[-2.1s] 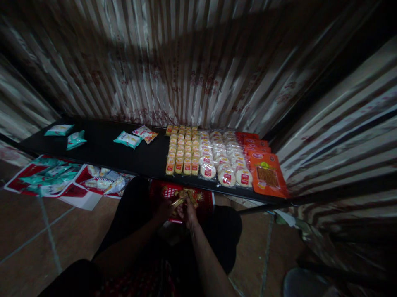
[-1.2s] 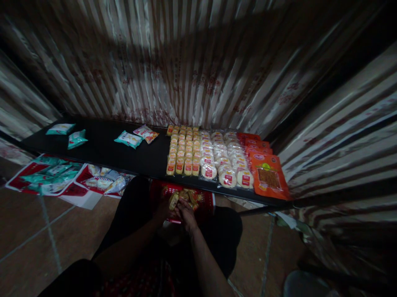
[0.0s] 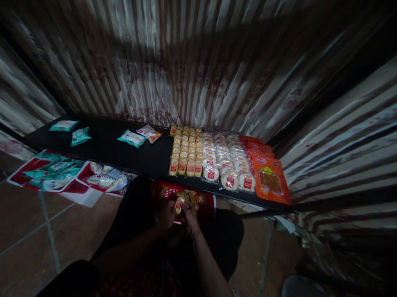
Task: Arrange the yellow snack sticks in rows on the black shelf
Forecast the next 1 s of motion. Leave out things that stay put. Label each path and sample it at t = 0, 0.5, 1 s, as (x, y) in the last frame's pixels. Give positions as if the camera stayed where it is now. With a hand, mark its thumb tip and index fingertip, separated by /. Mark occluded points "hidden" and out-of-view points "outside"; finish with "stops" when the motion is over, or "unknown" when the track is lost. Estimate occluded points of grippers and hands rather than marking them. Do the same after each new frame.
yellow snack stick packet: (179, 205) (179, 204) (173, 190)
left hand: (172, 209)/(177, 205) (174, 209)/(176, 206) (168, 197)/(169, 195)
right hand: (182, 203)/(184, 201) (183, 205)/(184, 202) (175, 195)/(175, 192)

